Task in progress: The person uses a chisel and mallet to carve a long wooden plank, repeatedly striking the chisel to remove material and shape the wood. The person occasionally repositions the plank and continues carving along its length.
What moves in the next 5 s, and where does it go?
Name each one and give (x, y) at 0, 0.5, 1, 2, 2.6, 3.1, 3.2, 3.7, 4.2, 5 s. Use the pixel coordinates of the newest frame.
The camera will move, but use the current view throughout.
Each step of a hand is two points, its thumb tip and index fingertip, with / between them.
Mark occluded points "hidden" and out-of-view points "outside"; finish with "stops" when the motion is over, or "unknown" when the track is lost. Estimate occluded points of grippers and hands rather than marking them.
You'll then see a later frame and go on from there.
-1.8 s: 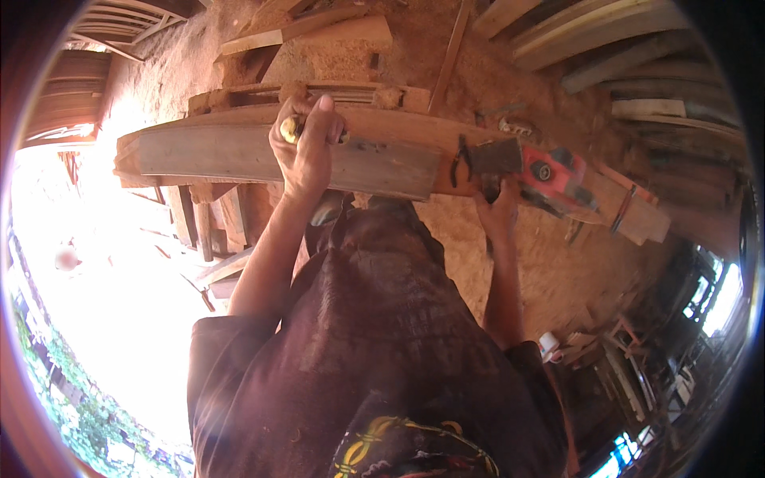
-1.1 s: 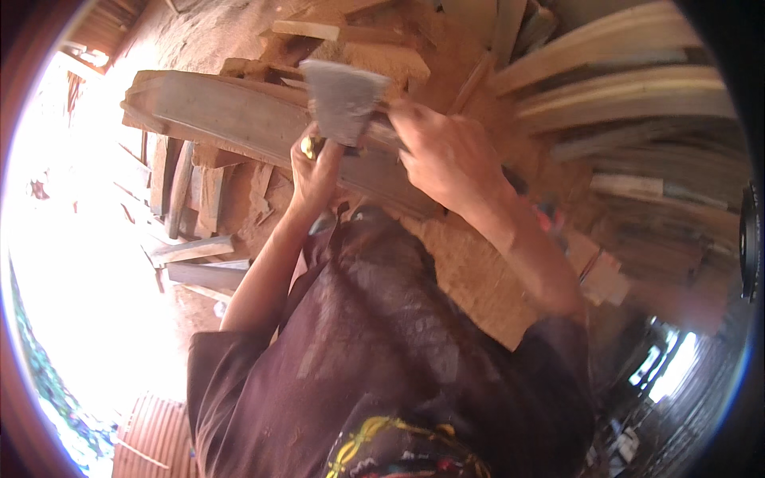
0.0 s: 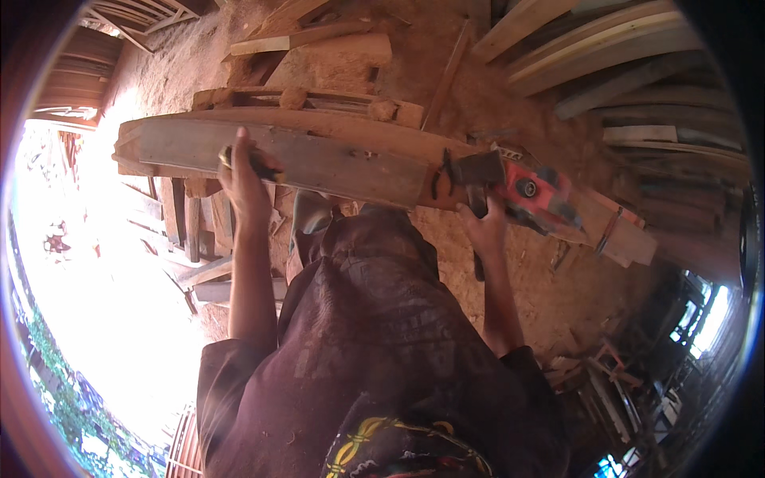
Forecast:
yellow and black screwdriver: (253, 164) (245, 136) (258, 129) (285, 155) (326, 208) (322, 200) (322, 204) (335, 216) (332, 192) (273, 161)
hatchet with dark wooden handle: (477, 183) (344, 181) (396, 175) (478, 174) (479, 178) stops
black-handled pliers: (443, 172) (443, 172) (443, 172) (443, 172) (443, 172) (441, 178) (441, 180) (429, 210) (373, 213) (371, 201)
left hand: (243, 131)/(251, 144) (268, 127)/(244, 121) (277, 124)/(255, 125) (303, 150)/(297, 136) (375, 207)/(381, 159) (356, 210)/(378, 153) (348, 212)/(370, 157) (352, 228)/(354, 202) (359, 207)/(353, 198) (300, 162)/(289, 159)
right hand: (460, 206)/(477, 191) (331, 226)/(349, 197) (368, 203)/(388, 195) (466, 202)/(489, 187) (458, 202)/(480, 188) (432, 188)/(451, 173) (437, 188)/(451, 175) (441, 218)/(432, 205) (360, 226)/(373, 201) (382, 189)/(362, 201)

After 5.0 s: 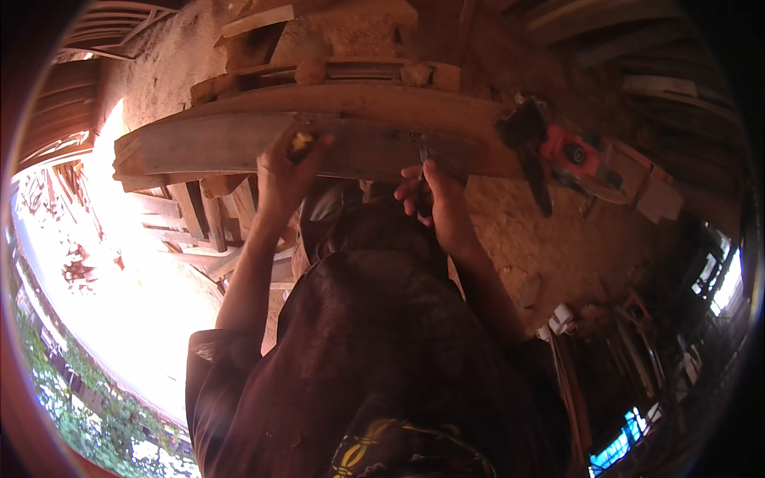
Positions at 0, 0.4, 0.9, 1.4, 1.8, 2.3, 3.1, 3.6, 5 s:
yellow and black screwdriver: (300, 145) (295, 142) (296, 142) (304, 139) (307, 133) (338, 167) (340, 162) (340, 166) (335, 172)
black-handled pliers: (423, 179) (415, 175) (417, 173) (422, 162) (437, 172) (445, 131) (429, 121) (441, 125) (428, 126)
long gray wooden plank: (305, 145) (306, 148) (310, 152) (309, 150) (308, 144) (312, 138) (328, 139) (323, 143) (320, 147)
left hand: (332, 142)/(317, 139) (320, 134)/(303, 134) (319, 134)/(305, 134) (322, 131)/(310, 127) (325, 124)/(312, 121) (354, 153)/(336, 159) (356, 146)/(335, 155) (356, 149)/(337, 160) (354, 154)/(336, 165)
right hand: (428, 162)/(405, 174) (431, 153)/(399, 169) (426, 149)/(405, 169) (425, 154)/(417, 178) (437, 152)/(432, 178) (445, 130)/(469, 134) (425, 122)/(448, 115) (445, 130)/(455, 115) (428, 130)/(455, 123)

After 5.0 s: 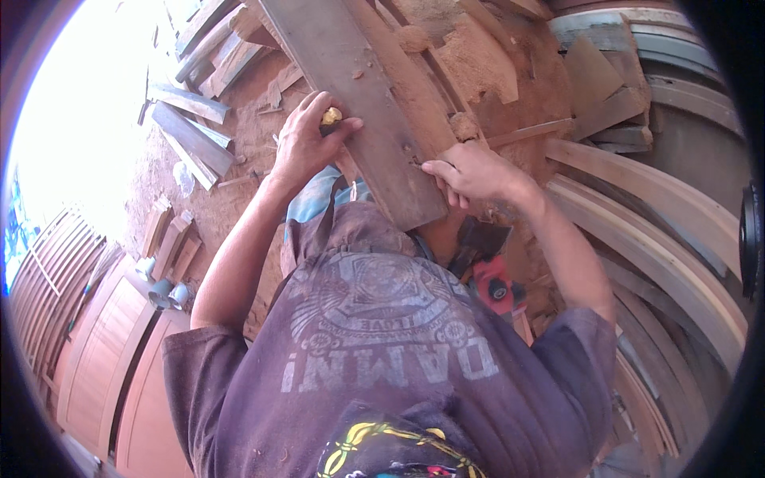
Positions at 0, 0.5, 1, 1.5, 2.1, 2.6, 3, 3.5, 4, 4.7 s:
yellow and black screwdriver: (330, 119) (328, 119) (326, 117) (318, 111) (318, 106) (303, 150) (361, 190) (381, 184) (403, 188) (419, 195)
hatchet with dark wooden handle: (476, 245) (476, 245) (476, 245) (476, 245) (476, 245) (475, 243) (476, 243) (503, 277) (445, 324) (464, 366)
black-handled pliers: (430, 168) (431, 171) (433, 176) (491, 178) (437, 216) (445, 225) stops
long gray wooden plank: (344, 91) (341, 90) (340, 86) (337, 74) (335, 71) (343, 64) stops
left hand: (359, 124)/(336, 116) (359, 123)/(335, 115) (357, 122)/(334, 111) (349, 117)/(327, 107) (345, 119)/(327, 95) (355, 190)/(395, 153) (366, 243)/(394, 236) (381, 241)/(401, 232) (404, 229)/(427, 221) (429, 219)/(449, 212)
right hand: (425, 170)/(446, 187) (426, 179)/(443, 174) (430, 176)/(445, 176) (502, 164)/(485, 161) (433, 217)/(447, 207) (447, 253)/(472, 254) (455, 247)/(474, 253) (480, 266)/(495, 266) (426, 291)/(426, 287) (462, 333)/(447, 328)

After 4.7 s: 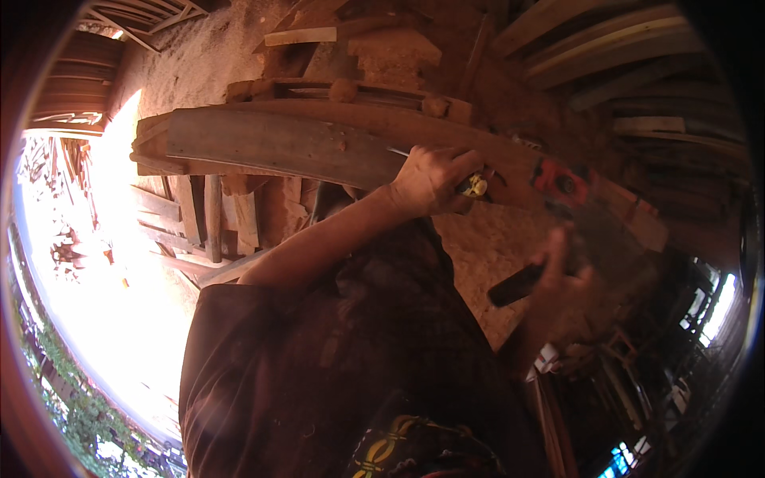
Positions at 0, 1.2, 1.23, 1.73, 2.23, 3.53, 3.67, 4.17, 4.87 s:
yellow and black screwdriver: (452, 177) (434, 174) (435, 175) (361, 96) (335, 100) (352, 107) (360, 109) (370, 99) (343, 106)
hatchet with dark wooden handle: (583, 255) (525, 242) (523, 244) (522, 225) (510, 201) (713, 151) (740, 204) (619, 6) (462, 156)
left hand: (473, 184)/(479, 168) (468, 209)/(476, 190) (466, 209)/(474, 191) (401, 81)/(393, 100) (373, 75)/(357, 105) (382, 86)/(368, 111) (389, 91)/(375, 113) (397, 86)/(381, 106) (370, 79)/(357, 98)
right hand: (564, 234)/(553, 241) (494, 241)/(498, 244) (492, 243)/(497, 246) (486, 226)/(493, 230) (472, 208)/(480, 212) (616, 49)/(607, 44) (637, 80)/(615, 61) (408, 41)/(447, 26) (443, 179)/(455, 170)

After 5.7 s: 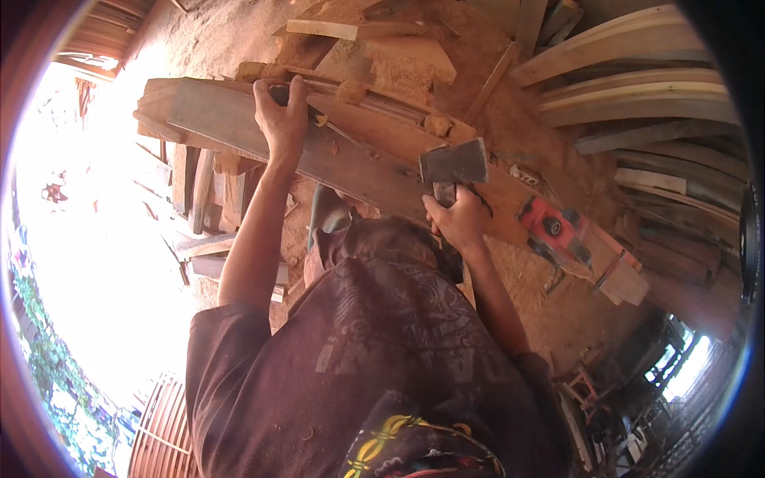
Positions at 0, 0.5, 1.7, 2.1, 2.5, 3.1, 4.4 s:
yellow and black screwdriver: (308, 112) (318, 105) (360, 173) (363, 173) (283, 171) (276, 127) (275, 131)
hatchet with dark wooden handle: (451, 176) (493, 195) (507, 211) stops
black-handled pliers: (482, 201) (482, 201) (482, 201) (472, 209) (489, 227) (363, 193) (364, 186)
long gray wooden plank: (313, 146) (334, 152) (313, 143) (323, 145) (311, 144) stops
left hand: (298, 75)/(288, 81) (357, 98)/(339, 99) (374, 167)/(365, 148) (376, 168)/(367, 147) (302, 161)/(295, 147) (289, 117)/(285, 111) (290, 117)/(286, 112)
right hand: (425, 194)/(435, 199) (466, 205)/(471, 205) (471, 211)/(477, 184) (477, 207)/(481, 191) (485, 197)/(484, 192) (375, 165)/(365, 175) (362, 182)/(362, 189)

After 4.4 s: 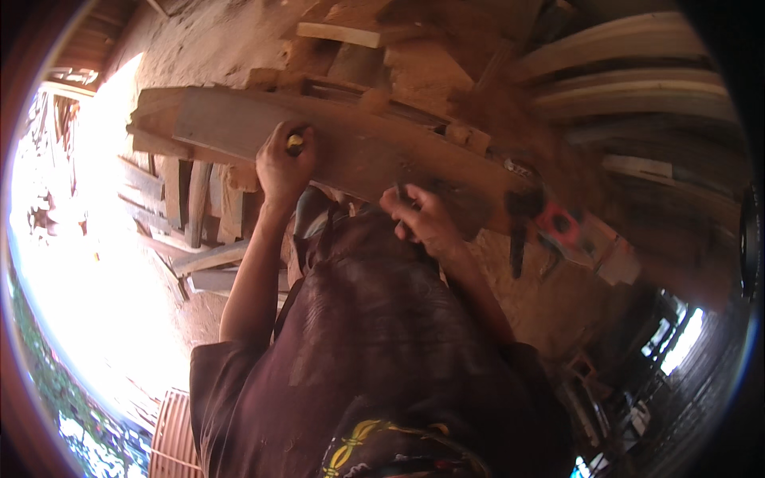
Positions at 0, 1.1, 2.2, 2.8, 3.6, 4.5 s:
yellow and black screwdriver: (294, 143) (291, 142) (288, 137) (288, 138) (340, 173) (388, 191)
black-handled pliers: (404, 201) (390, 201) (404, 201) (386, 196) (421, 228) (415, 218)
left hand: (309, 128)/(304, 123) (306, 128)/(301, 127) (305, 125)/(298, 122) (305, 126)/(298, 123) (405, 164)/(392, 143) (413, 209)/(409, 188)
right hand: (390, 193)/(387, 199) (400, 176)/(381, 192) (416, 174)/(397, 190) (398, 163)/(381, 181) (415, 224)/(407, 227) (416, 208)/(412, 212)

